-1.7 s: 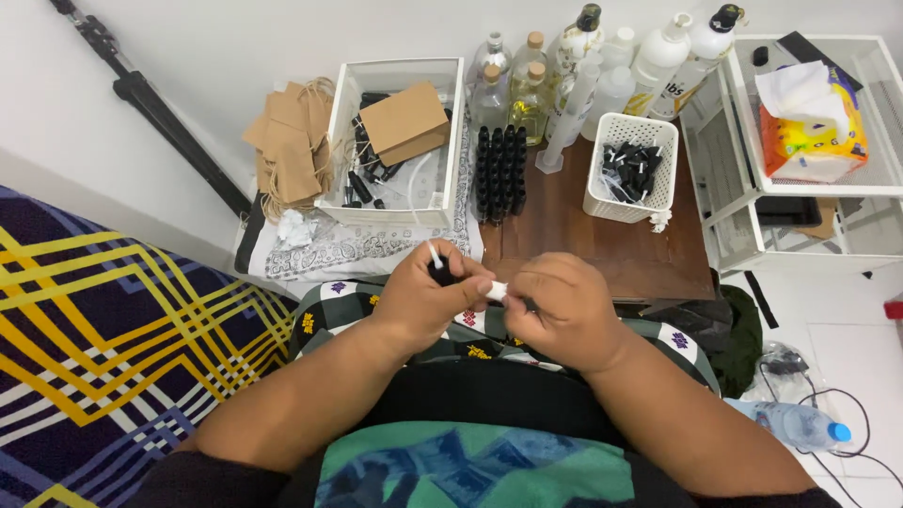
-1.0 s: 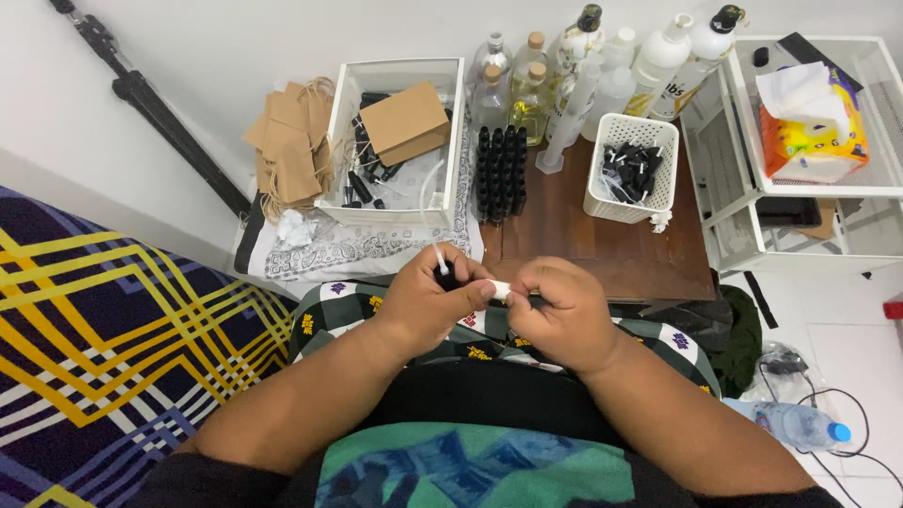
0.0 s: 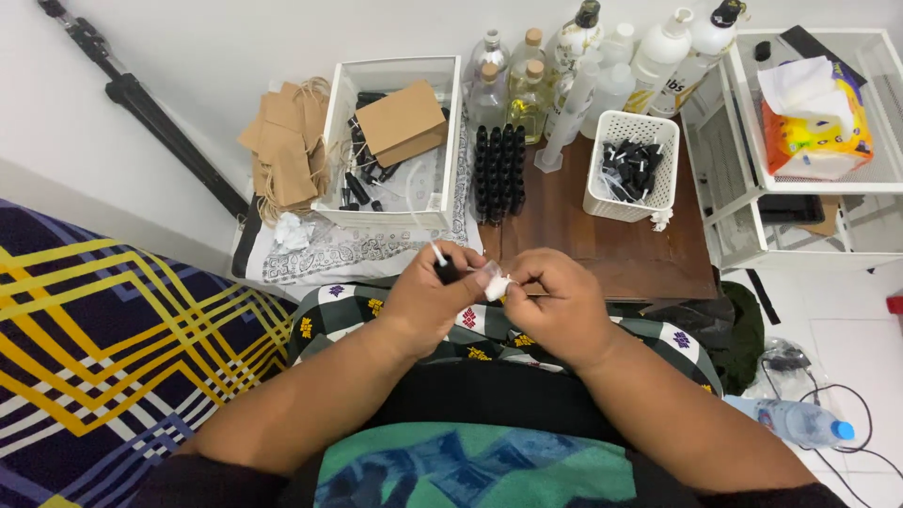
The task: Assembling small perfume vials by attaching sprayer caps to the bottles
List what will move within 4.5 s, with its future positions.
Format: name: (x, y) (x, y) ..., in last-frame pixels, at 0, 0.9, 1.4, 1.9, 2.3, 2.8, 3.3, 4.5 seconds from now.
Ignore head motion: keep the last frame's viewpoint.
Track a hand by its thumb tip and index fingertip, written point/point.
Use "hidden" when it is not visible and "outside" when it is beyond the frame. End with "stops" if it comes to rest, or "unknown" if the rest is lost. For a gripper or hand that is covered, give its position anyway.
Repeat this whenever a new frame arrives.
black sprayer pump with white stem: (446, 270) (444, 263) (455, 256) (457, 243) (475, 248) (502, 274) (506, 269) (491, 278)
crumpled white tissue: (497, 286) (507, 265) (518, 264) (663, 178) (579, 214) (517, 270) (519, 278) (502, 286)
left hand: (489, 272)/(462, 266) (479, 260)/(461, 258) (487, 259)/(472, 258) (456, 221)/(462, 228) (478, 223)/(462, 232) (504, 255)/(495, 257) (480, 264)/(481, 269) (467, 268)/(470, 274)
right hand: (505, 288)/(512, 283) (504, 270)/(507, 258) (489, 267)/(491, 247) (640, 171)/(652, 169) (551, 229)/(566, 177) (482, 298)/(480, 241) (481, 288)/(489, 252) (461, 296)/(465, 268)

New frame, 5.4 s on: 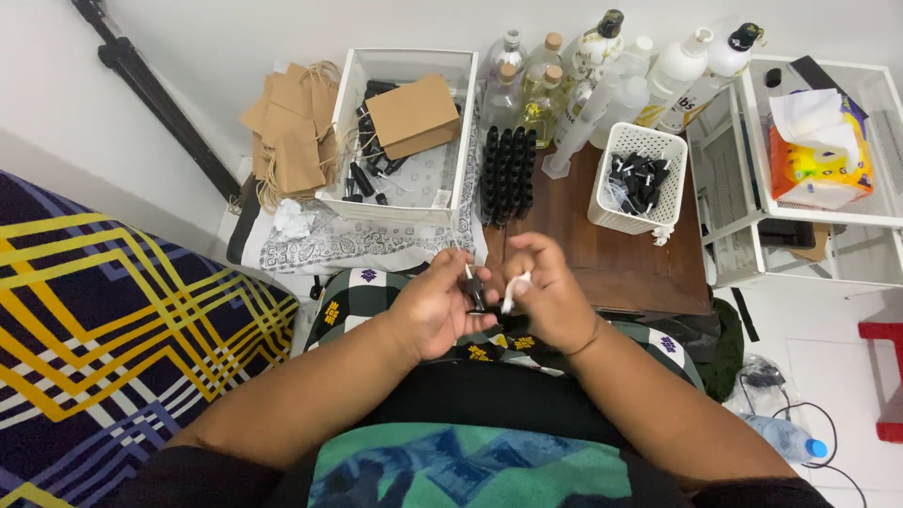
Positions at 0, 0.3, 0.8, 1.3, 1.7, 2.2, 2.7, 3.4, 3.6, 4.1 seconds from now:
black sprayer pump with white stem: (474, 289) (478, 301) (478, 304) (479, 307) (482, 308) (489, 316) (472, 309) (477, 330) (455, 320) (460, 321)
crumpled white tissue: (515, 288) (506, 266) (486, 267) (489, 268) (491, 272) (526, 249) (578, 221) (568, 240) (560, 243) (520, 243)
left hand: (463, 255)/(474, 260) (484, 275)/(488, 276) (487, 272)/(490, 277) (489, 277)/(489, 280) (495, 281)/(495, 282) (502, 303)/(498, 303) (487, 287)/(485, 289) (492, 319)/(490, 317) (468, 300)/(466, 296) (471, 310)/(471, 307)
right hand: (512, 283)/(512, 243) (510, 272)/(525, 259) (497, 274)/(506, 258) (499, 274)/(503, 268) (497, 283)/(495, 267) (530, 249)/(523, 260) (581, 232)/(573, 240) (559, 244)/(558, 253) (561, 246)/(550, 260) (513, 246)/(512, 256)

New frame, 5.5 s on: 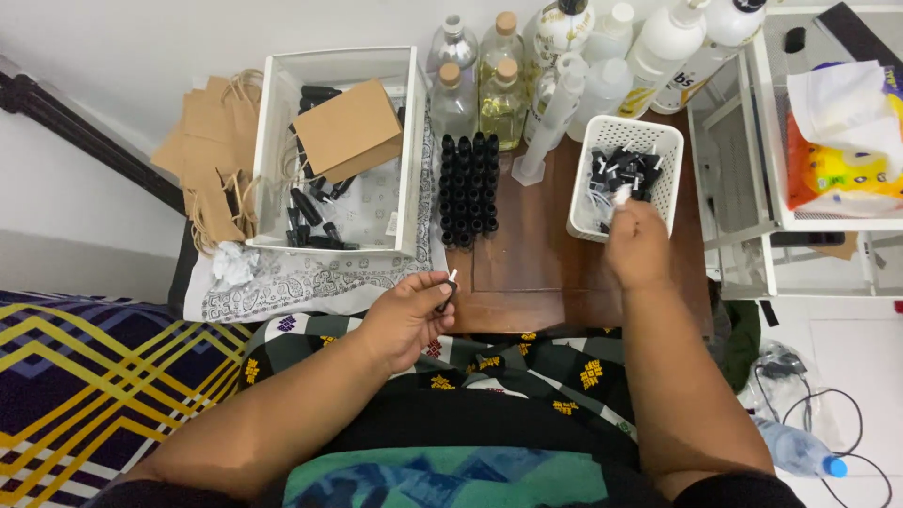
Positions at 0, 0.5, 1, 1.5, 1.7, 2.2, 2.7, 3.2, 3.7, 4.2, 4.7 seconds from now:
black sprayer pump with white stem: (446, 294) (462, 327) (465, 360) (485, 312) (494, 281) (514, 235) (554, 238) (507, 191) (507, 191) hidden hidden
crumpled white tissue: (621, 196) (474, 315) (494, 344) (517, 301) (511, 289) (531, 255) (564, 243) (536, 269) (544, 267) (500, 290) (504, 333)
small brown paper bag: (348, 131) (348, 131) (348, 131) (348, 131) (348, 131) (348, 131) (348, 131) (348, 131) (356, 128) (393, 200) (430, 287)
left hand: (448, 289)/(447, 279) (465, 331)/(463, 319) (485, 367)/(482, 362) (487, 316)/(479, 308) (497, 289)/(482, 281) (515, 240)/(511, 235) (555, 240)/(552, 232) (429, 184)/(427, 195) (340, 162)/(335, 148) (365, 195)/(362, 212) (407, 347)/(411, 334)
right hand: (625, 213)/(613, 220) (479, 332)/(472, 315) (492, 343)/(490, 335) (520, 304)/(521, 297) (515, 292)/(513, 283) (532, 255)/(530, 252) (562, 237)/(558, 236) (530, 268)/(533, 276) (531, 270)/(536, 267) (505, 248)/(475, 243) (480, 308)/(476, 248)

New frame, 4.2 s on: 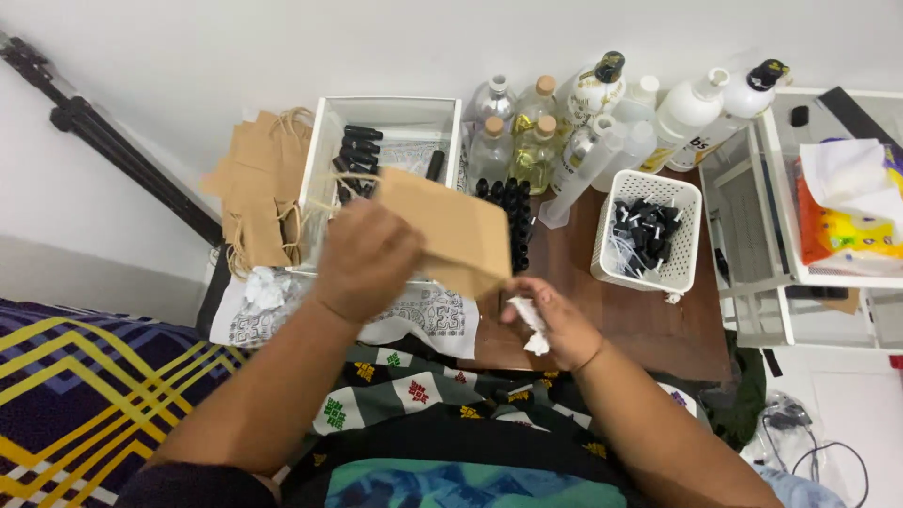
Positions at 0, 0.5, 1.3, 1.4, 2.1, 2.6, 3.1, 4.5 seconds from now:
crumpled white tissue: (531, 325) (538, 366) (535, 341) (529, 361) (510, 349) (510, 346) (574, 326) hidden
small brown paper bag: (444, 233) (476, 317) (482, 284) (484, 287) (461, 298) (456, 305) (198, 81) (260, 160)
left hand: (420, 226)/(416, 242) (466, 372)/(468, 360) (449, 390)/(429, 282) (444, 354)/(426, 283) (427, 306)/(426, 313) (448, 335)/(439, 295) (186, 150)/(192, 109) (245, 204)/(248, 208)
right hand: (539, 284)/(505, 278) (519, 339)/(511, 282) (503, 337)/(516, 337) (504, 337)/(515, 332) (474, 366)/(486, 321) (483, 332)/(505, 301) (561, 305)/(564, 310) (554, 265)/(560, 255)

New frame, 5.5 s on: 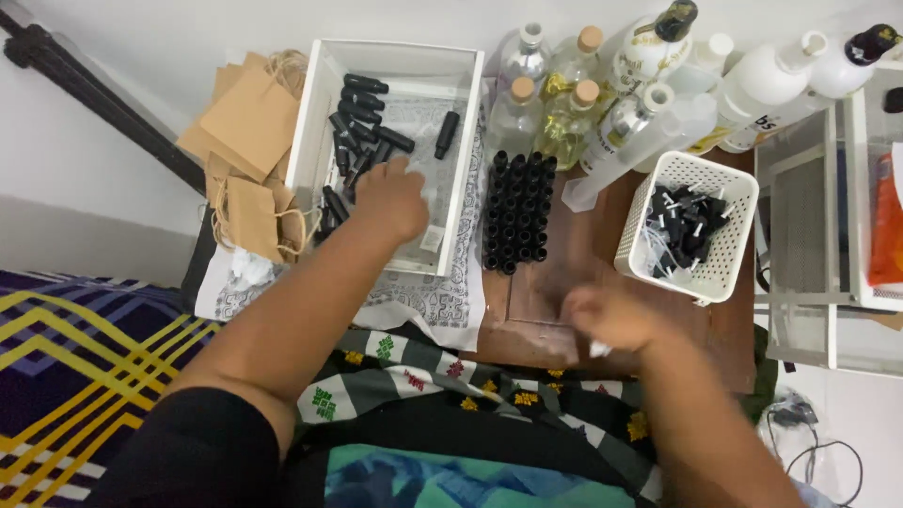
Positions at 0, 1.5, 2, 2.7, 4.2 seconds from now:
crumpled white tissue: (600, 346) (574, 391) outside (498, 481) (488, 489)
black perfume vial: (446, 134) (443, 364) (507, 444) (496, 427) (480, 446)
left hand: (418, 199)/(417, 181) (425, 358)/(457, 374) (505, 456)/(524, 458) (480, 428)/(506, 420) (469, 433)/(497, 430)
right hand: (573, 323)/(568, 314) (575, 396)/(572, 362) outside/(478, 496) (510, 487)/(509, 478) (507, 497)/(503, 486)

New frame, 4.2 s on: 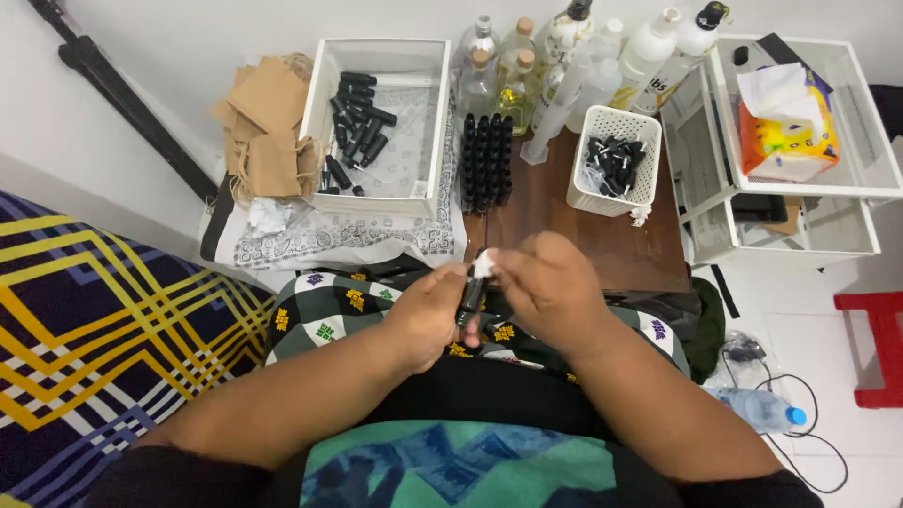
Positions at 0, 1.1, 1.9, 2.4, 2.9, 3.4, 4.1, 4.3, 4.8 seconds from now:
crumpled white tissue: (483, 265) (476, 266) (460, 290) (457, 274) (474, 245) (446, 290) (464, 264) (451, 281) (475, 255)
black perfume vial: (474, 288) (471, 279) (470, 274) (467, 267) (462, 273) (465, 272) (465, 264) (470, 274) (477, 280)
left hand: (465, 271)/(487, 277) (461, 257)/(476, 242) (457, 256)/(472, 244) (453, 250)/(473, 241) (452, 243)/(474, 245) (448, 245)/(469, 250) (453, 234)/(475, 246) (458, 247)/(475, 255) (465, 252)/(480, 257)
right hand: (497, 269)/(493, 260) (487, 268)/(488, 265) (475, 285)/(470, 279) (477, 282)/(473, 270) (489, 253)/(484, 242) (462, 296)/(458, 286) (478, 266)/(471, 264) (465, 290)/(458, 285) (491, 254)/(481, 251)

